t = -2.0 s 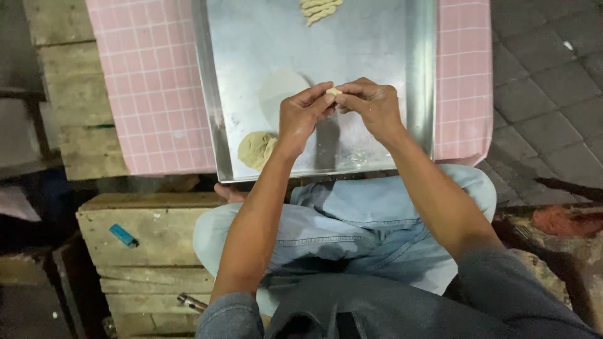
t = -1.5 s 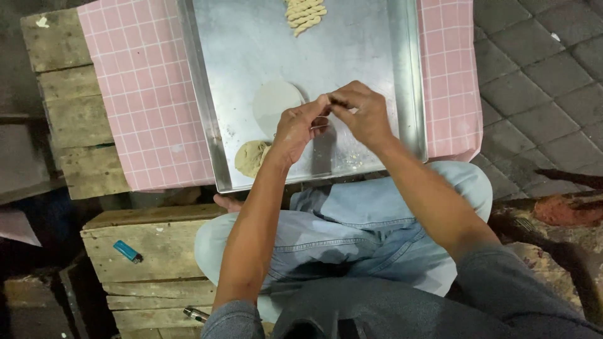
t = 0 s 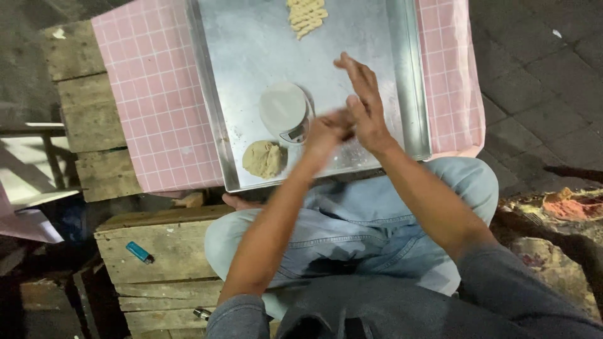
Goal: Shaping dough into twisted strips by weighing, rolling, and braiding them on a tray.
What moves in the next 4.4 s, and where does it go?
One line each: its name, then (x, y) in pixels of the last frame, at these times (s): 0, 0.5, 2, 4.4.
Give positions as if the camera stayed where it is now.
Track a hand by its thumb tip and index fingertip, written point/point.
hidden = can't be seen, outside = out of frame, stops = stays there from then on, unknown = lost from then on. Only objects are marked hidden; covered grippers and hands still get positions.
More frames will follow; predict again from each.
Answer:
left hand: (349, 126)/(353, 117) (347, 114)/(365, 113) (363, 171)/(361, 173) (358, 166)/(354, 160)
right hand: (349, 98)/(343, 60) (334, 137)/(342, 91) (336, 93)/(352, 66) unknown

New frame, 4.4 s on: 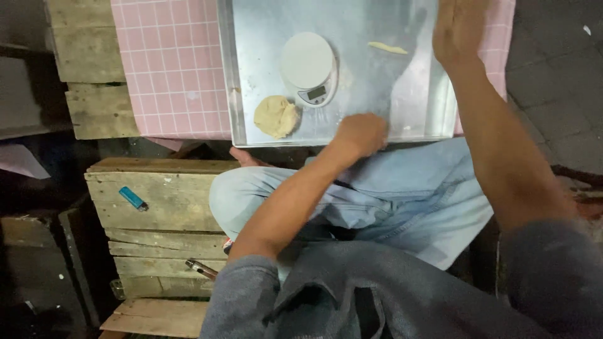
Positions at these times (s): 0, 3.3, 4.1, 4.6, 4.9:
small piece of pale dough: (387, 48) outside (416, 35) (405, 43) (406, 56)
left hand: (377, 139)/(373, 132) outside (402, 71)/(400, 37) (398, 67)/(395, 33) (397, 95)/(389, 60)

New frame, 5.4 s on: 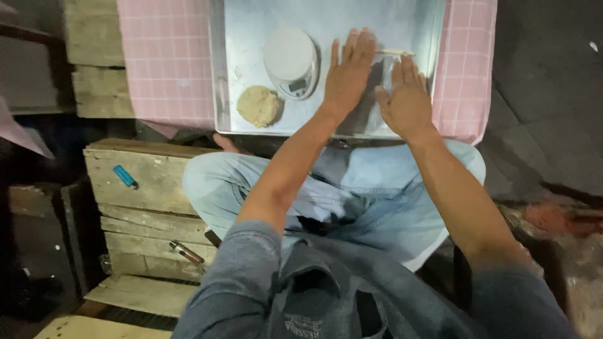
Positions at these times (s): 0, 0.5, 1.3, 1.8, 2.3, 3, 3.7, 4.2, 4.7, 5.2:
small piece of pale dough: (390, 52) (390, 62) (328, 37) (336, 33) (333, 35) (329, 34) (330, 35) (329, 33) (326, 31) (326, 36)
left hand: (363, 71)/(366, 39) (368, 67)/(372, 63) (319, 40)/(328, 41) (329, 45)/(333, 36) (330, 44)/(333, 41) (327, 45)/(329, 40) (324, 44)/(326, 34) (324, 42)/(324, 29) (324, 40)/(312, 17) (320, 36)/(326, 39)
right hand: (379, 91)/(396, 65) (379, 56)/(378, 62) (341, 42)/(338, 39) (336, 52)/(333, 52) (339, 49)/(331, 45) (339, 42)/(341, 35) (330, 48)/(335, 33) (331, 49)/(333, 28) (331, 51)/(331, 40) (330, 52)/(333, 36)

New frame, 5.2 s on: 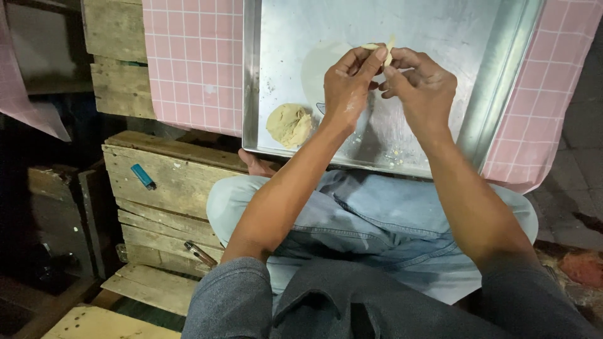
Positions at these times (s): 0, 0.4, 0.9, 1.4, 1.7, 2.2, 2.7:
small piece of pale dough: (386, 52) (384, 51) (377, 56) (380, 58) (378, 57) (373, 57) (380, 57)
left hand: (380, 54)/(385, 53) (376, 54)/(382, 46) (371, 56)/(361, 39) (372, 55)/(374, 42) (371, 53)/(371, 43) (361, 49)/(364, 30) (359, 49)/(357, 32)
right hand: (388, 71)/(393, 51) (388, 74)/(390, 49) (380, 82)/(384, 53) (380, 82)/(382, 52) (379, 84)/(381, 50) (383, 82)/(384, 62) (392, 73)/(397, 60)

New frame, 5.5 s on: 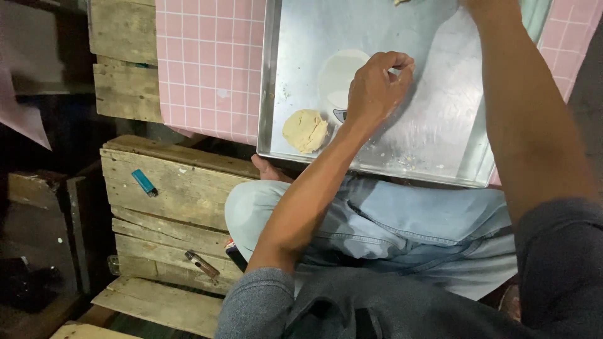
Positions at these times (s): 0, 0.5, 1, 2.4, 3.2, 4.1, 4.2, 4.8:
small piece of pale dough: hidden hidden hidden (326, 112) (373, 93) (417, 133) (421, 135) (414, 150)
left hand: (410, 71)/(409, 68) (400, 62)/(400, 56) (375, 69)/(374, 51) (329, 115)/(324, 106) (367, 99)/(369, 95) (414, 135)/(413, 126) (415, 134)/(414, 126) (331, 111)/(335, 108)

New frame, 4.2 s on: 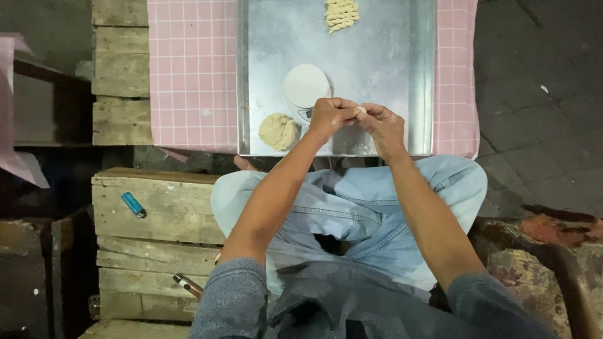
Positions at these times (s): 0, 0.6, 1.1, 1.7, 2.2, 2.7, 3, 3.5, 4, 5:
left hand: (356, 110)/(354, 106) (286, 103)/(289, 100) (310, 122)/(303, 111) (350, 110)/(351, 121) (349, 112)/(351, 111) (352, 109)/(354, 118) (352, 110)/(353, 110) (349, 112)/(353, 114) (354, 113)/(352, 118) (362, 120)/(365, 119)
right hand: (360, 114)/(364, 106) (360, 117)/(359, 115) (353, 118)/(356, 110) (351, 121)/(353, 111) (351, 115)/(352, 109) (352, 117)/(356, 112) (351, 117)/(353, 109) (355, 115)/(359, 106) (352, 118)/(356, 110) (370, 107)/(365, 87)

